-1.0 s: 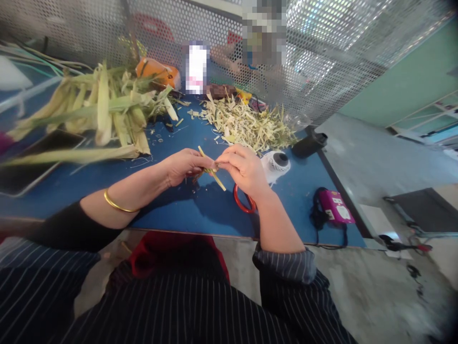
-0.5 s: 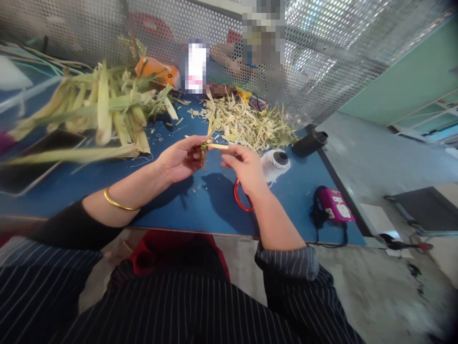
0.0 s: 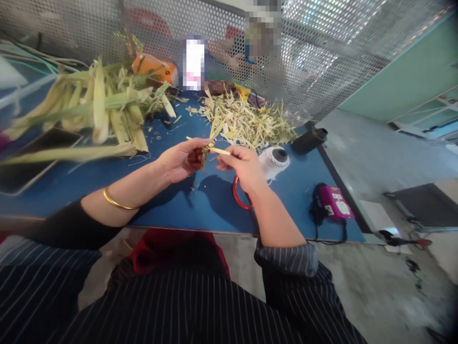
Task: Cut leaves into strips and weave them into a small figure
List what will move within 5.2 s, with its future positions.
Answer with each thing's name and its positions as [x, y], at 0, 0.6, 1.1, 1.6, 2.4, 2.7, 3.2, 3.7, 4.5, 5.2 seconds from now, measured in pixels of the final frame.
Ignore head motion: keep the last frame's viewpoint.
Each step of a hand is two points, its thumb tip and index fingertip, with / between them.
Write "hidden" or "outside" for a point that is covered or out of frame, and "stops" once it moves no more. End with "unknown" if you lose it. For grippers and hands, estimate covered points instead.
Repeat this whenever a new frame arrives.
small woven leaf-strip figure: [208, 148] [210, 159] [210, 158] [223, 185] [207, 145] [208, 149] [208, 150] [220, 177] [209, 152] [212, 166]
left hand: [209, 142]/[209, 146] [216, 156]/[211, 160] [216, 157]/[213, 158] [225, 184]/[227, 184] [209, 145]/[209, 142] [209, 151]/[210, 148] [211, 155]/[212, 153] [220, 179]/[225, 170] [212, 156]/[214, 152] [213, 168]/[215, 156]
right hand: [219, 155]/[220, 159] [246, 140]/[245, 146] [236, 148]/[230, 157] [225, 153]/[227, 161] [227, 159]/[230, 166] [226, 157]/[226, 166] [218, 167]/[217, 175] [230, 149]/[229, 155] [222, 157]/[222, 165] [223, 159]/[224, 169]

